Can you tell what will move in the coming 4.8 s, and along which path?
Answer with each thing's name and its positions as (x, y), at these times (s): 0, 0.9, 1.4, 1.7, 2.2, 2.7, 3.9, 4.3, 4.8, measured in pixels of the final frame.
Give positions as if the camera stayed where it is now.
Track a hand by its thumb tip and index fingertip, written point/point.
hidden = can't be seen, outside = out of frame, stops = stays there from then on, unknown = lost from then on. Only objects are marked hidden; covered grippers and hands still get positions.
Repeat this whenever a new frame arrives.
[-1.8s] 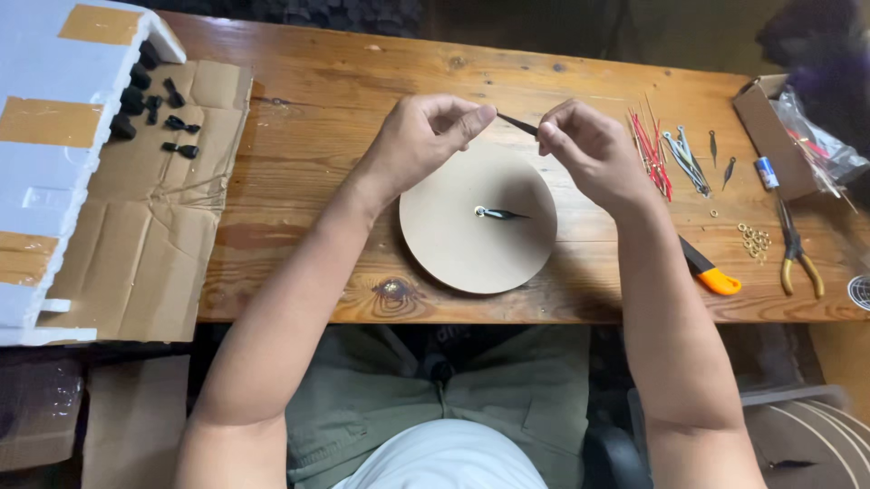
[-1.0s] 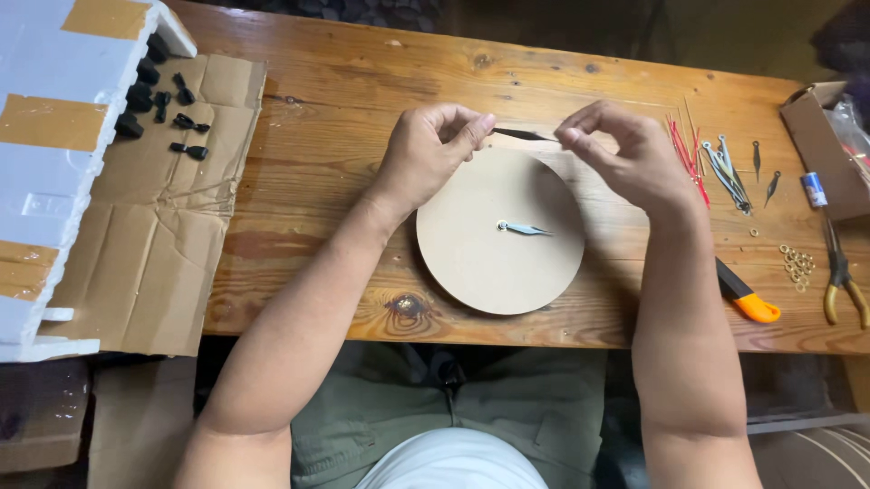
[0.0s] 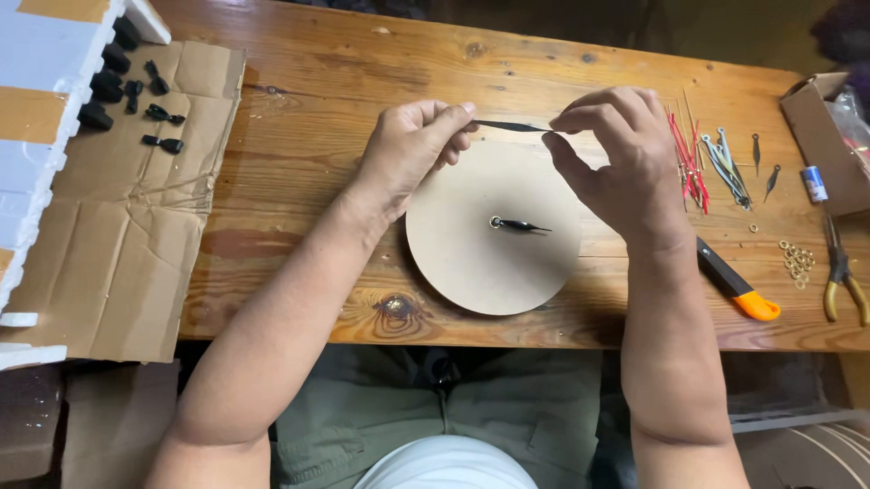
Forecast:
long black clock minute hand: (508, 126) (516, 137) (527, 131) (529, 132) (525, 130) (521, 127) (522, 127) (515, 137) (500, 214)
left hand: (473, 107)/(469, 132) (511, 142)/(506, 136) (509, 137)/(497, 142) (512, 137)/(504, 140) (507, 134)/(499, 134) (503, 128)/(496, 132) (511, 122)/(510, 125) (498, 142)/(503, 136) (488, 220)/(491, 212)
right hand: (549, 130)/(558, 127) (539, 133)/(537, 133) (533, 132)/(552, 115) (541, 129)/(553, 123) (544, 128)/(554, 124) (549, 119)/(556, 123) (524, 125)/(531, 116) (517, 137)/(522, 129) (508, 218)/(511, 208)

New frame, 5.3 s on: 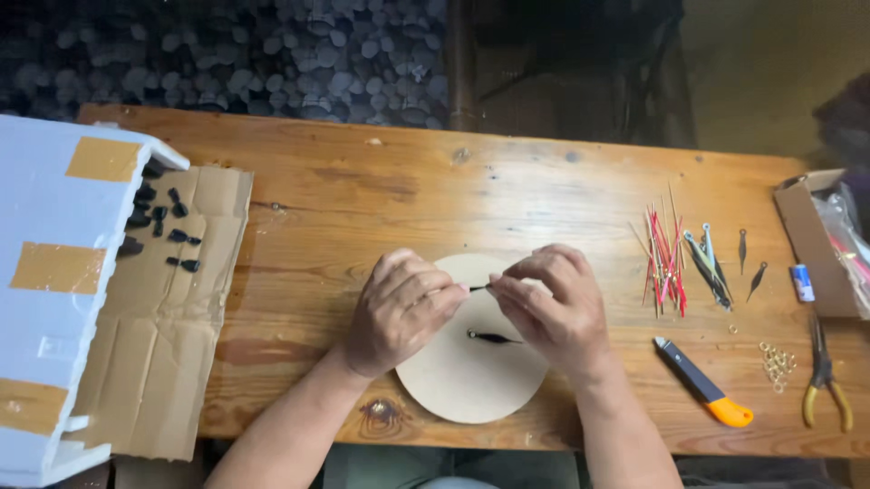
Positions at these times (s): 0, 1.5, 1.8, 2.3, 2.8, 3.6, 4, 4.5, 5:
long black clock minute hand: (480, 288) (475, 275) (471, 279) (481, 278) (480, 280) (482, 284) (487, 288) (495, 297) (494, 304)
left hand: (466, 292)/(466, 293) (461, 278)/(459, 278) (462, 281)/(460, 281) (463, 282)/(461, 282) (463, 282)/(460, 284) (469, 287)/(464, 286) (467, 284)/(461, 287) (478, 301)/(476, 292) (478, 310)/(472, 308)
right hand: (496, 282)/(496, 280) (489, 276)/(484, 268) (490, 273)/(483, 279) (502, 281)/(506, 272) (506, 273)/(506, 276) (508, 277)/(504, 279) (508, 289)/(513, 273) (493, 295)/(494, 293) (494, 302)/(496, 298)

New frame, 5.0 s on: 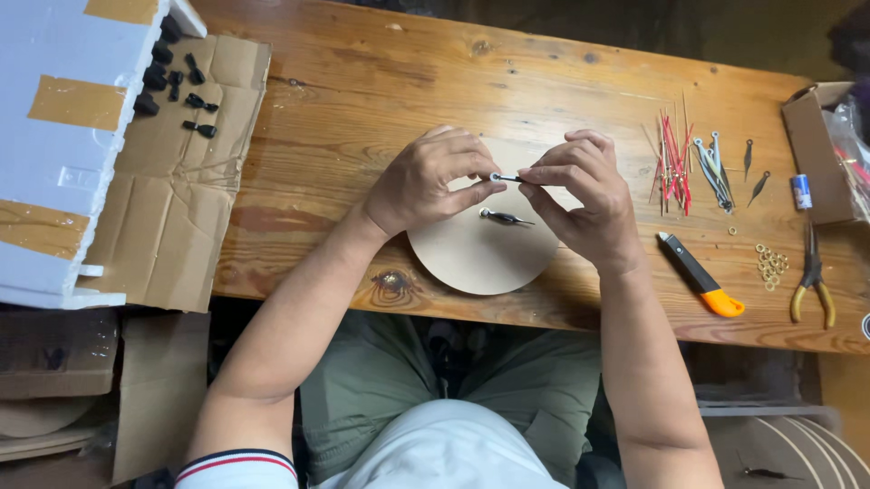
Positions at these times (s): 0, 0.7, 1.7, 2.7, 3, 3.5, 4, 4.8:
long black clock minute hand: (521, 179) (511, 220) (517, 210) (518, 213) (520, 212) (517, 210) (514, 213) (522, 216)
left hand: (505, 183)/(498, 181) (486, 221)/(491, 215) (473, 221)/(469, 218) (471, 225)/(477, 217) (472, 225)/(476, 216) (471, 226)/(474, 220) stops
right hand: (520, 181)/(523, 174) (508, 226)/(509, 218) (507, 219)/(505, 206) (504, 220)/(501, 210) (500, 216)/(497, 208) (499, 212)/(501, 207) stops

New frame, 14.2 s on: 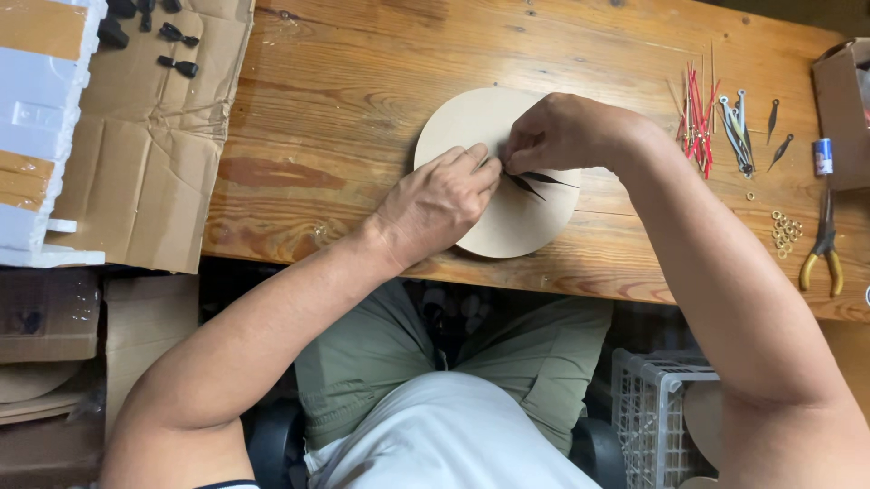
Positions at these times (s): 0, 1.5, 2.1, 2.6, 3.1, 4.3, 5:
long black clock minute hand: (540, 177) (544, 175) (537, 170) (579, 163) (580, 197) (576, 186) (571, 183)
left hand: (483, 175)/(481, 187) (482, 173)/(477, 194) (483, 182)/(487, 183) (488, 184)/(503, 179) (489, 177)/(504, 154) (492, 173)/(489, 172) (485, 181)/(485, 181)
right hand: (507, 168)/(509, 158) (514, 165)/(526, 173) (528, 183)/(521, 168) (555, 162)/(557, 149) (569, 192)/(563, 182) (530, 186)/(558, 173) (534, 183)/(556, 170)

